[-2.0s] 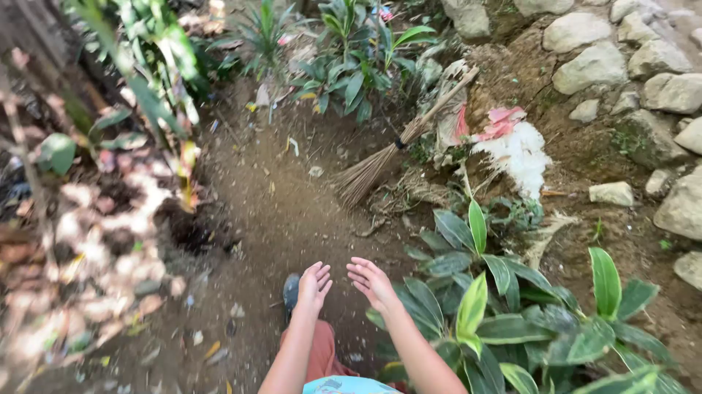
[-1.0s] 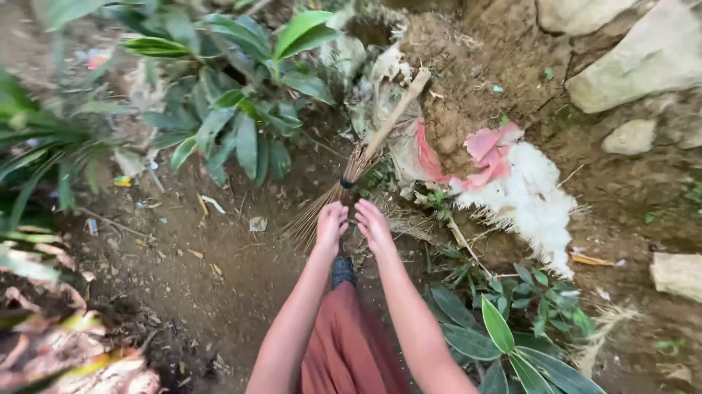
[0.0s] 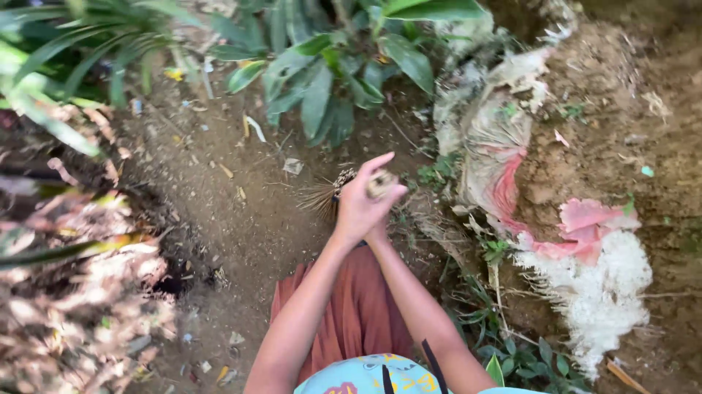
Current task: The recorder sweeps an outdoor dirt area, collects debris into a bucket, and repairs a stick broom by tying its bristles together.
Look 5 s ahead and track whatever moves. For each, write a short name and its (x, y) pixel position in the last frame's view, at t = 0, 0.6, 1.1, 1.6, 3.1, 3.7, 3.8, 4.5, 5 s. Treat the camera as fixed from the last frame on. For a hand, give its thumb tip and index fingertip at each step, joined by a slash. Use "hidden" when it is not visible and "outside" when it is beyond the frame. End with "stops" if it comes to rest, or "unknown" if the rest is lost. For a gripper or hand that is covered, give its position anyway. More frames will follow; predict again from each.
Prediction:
stick broom with bamboo handle: (351, 186) (206, 302) (177, 180) (178, 288) (203, 381) (195, 383) outside outside outside
left hand: (405, 197)/(387, 157) outside (143, 256)/(118, 245) (127, 285)/(111, 280) (147, 392)/outside outside outside outside outside
right hand: (363, 193)/(369, 178) (191, 333)/(199, 318) (167, 203)/(166, 193) (166, 305)/(166, 292) outside/(195, 393) outside outside outside outside

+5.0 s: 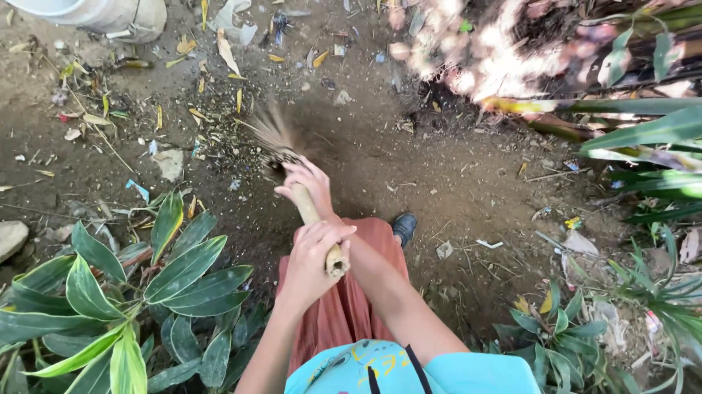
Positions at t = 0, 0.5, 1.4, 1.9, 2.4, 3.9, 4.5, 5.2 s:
stick broom with bamboo handle: (291, 177) (344, 170) outside outside outside outside outside outside
left hand: (346, 244)/(349, 230) (347, 282)/(356, 254) outside outside outside outside outside outside
right hand: (276, 188)/(291, 185) (314, 180)/(327, 175) outside outside outside outside outside outside

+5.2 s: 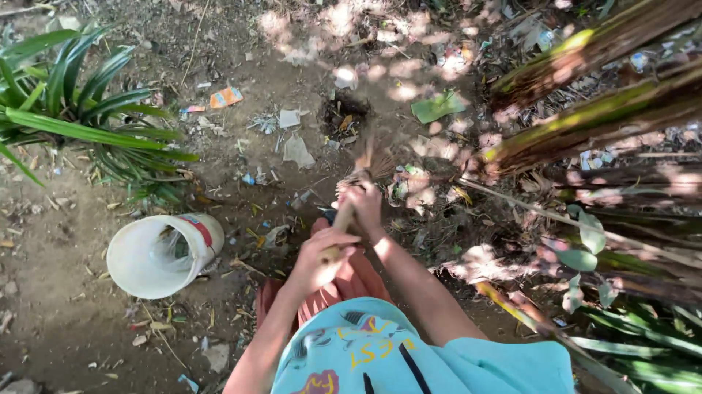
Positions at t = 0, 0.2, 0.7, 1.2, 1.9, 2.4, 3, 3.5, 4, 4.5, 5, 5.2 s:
stick broom with bamboo handle: (351, 195) (289, 197) (268, 141) (224, 207) (245, 259) (201, 387) outside outside outside outside outside outside
left hand: (353, 252)/(355, 241) (332, 250)/(334, 231) (293, 203)/(291, 183) (271, 223)/(259, 207) (263, 323)/(258, 316) outside outside outside outside outside outside outside
right hand: (337, 202)/(344, 194) (280, 212)/(285, 205) (258, 167)/(268, 154) (234, 228)/(241, 218) (261, 267)/(265, 257) (219, 386)/(224, 376) outside (233, 380)/(231, 381) outside outside outside outside

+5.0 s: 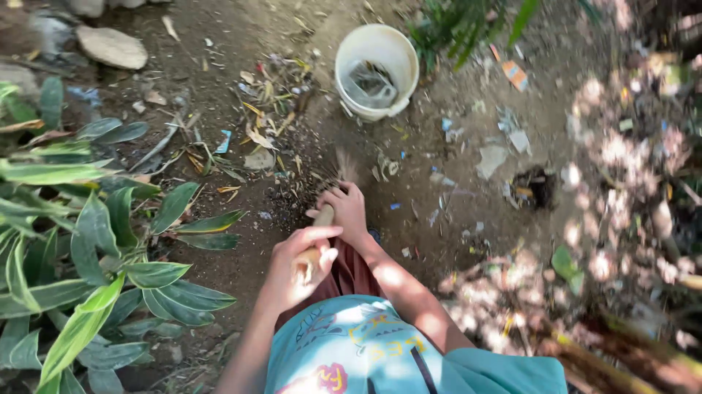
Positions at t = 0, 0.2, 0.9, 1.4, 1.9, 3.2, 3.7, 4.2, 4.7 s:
stick broom with bamboo handle: (331, 197) (327, 192) (288, 177) (313, 204) (300, 172) (286, 274) (311, 191) (295, 266) (325, 221)
left hand: (334, 257)/(337, 234) (338, 224)/(337, 209) (333, 167)/(300, 140) (363, 224)/(349, 218) (367, 225)/(346, 222) (350, 258)/(337, 252) (353, 233)/(342, 231) (345, 290)/(324, 292) (365, 265)/(353, 261)
right hand: (307, 213)/(322, 205) (315, 205)/(321, 198) (303, 205)/(291, 191) (333, 224)/(328, 217) (318, 193)/(317, 179) (318, 282)/(311, 271) (336, 196)/(324, 198) (324, 280)/(317, 269) (351, 239)/(343, 239)

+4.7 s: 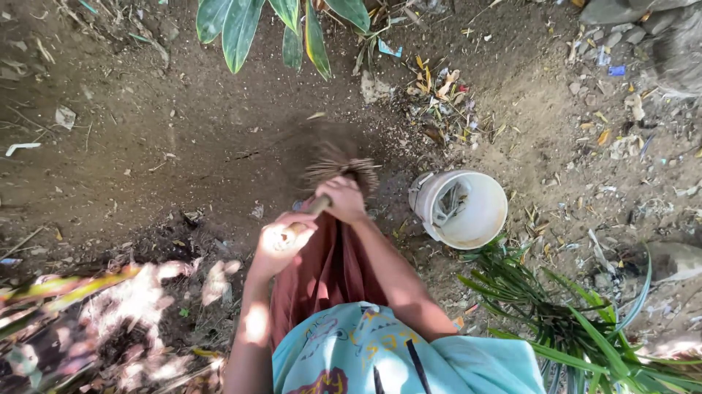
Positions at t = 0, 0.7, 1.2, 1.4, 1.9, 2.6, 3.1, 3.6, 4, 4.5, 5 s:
stick broom with bamboo handle: (342, 181) (320, 148) (351, 115) (375, 127) (201, 36) (312, 77) (299, 57) (297, 46) (266, 25) (391, 53) outside
left hand: (309, 234)/(310, 219) (332, 219)/(336, 199) (336, 167)/(338, 154) (329, 159)/(332, 141) (248, 124)/(250, 101) (240, 117)/(245, 96) (293, 103)/(295, 93) (264, 97)/(263, 77) (271, 76)/(273, 65) (303, 80)/(305, 68) (367, 68)/(374, 55)
right hand: (317, 204)/(317, 196) (286, 176)/(304, 165) (322, 138)/(332, 125) (345, 140)/(355, 132) (185, 80)/(204, 75) (271, 100)/(290, 104) (270, 79)/(285, 76) (255, 75)/(273, 75) (239, 42)/(254, 40) (336, 68)/(353, 72) (301, 34)/(314, 26)

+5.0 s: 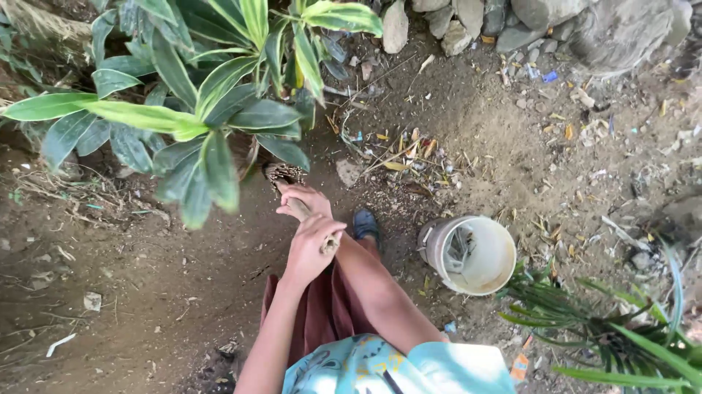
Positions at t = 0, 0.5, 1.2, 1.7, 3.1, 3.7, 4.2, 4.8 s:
stick broom with bamboo handle: (288, 186) (441, 168) (403, 141) (461, 160) (391, 131) (461, 162) (424, 189) (401, 210)
left hand: (340, 234)/(342, 224) (436, 220)/(441, 207) (435, 181)/(439, 172) (458, 199)/(460, 187) (404, 173)/(407, 162) (460, 216)/(468, 195) (405, 222)/(408, 210) (394, 287)/(404, 273)
right hand: (279, 212)/(287, 201) (402, 187)/(416, 184) (371, 165)/(380, 155) (398, 183)/(417, 182) (350, 161)/(364, 152) (396, 179)/(410, 183) (382, 210)/(385, 203) (339, 233)/(357, 225)

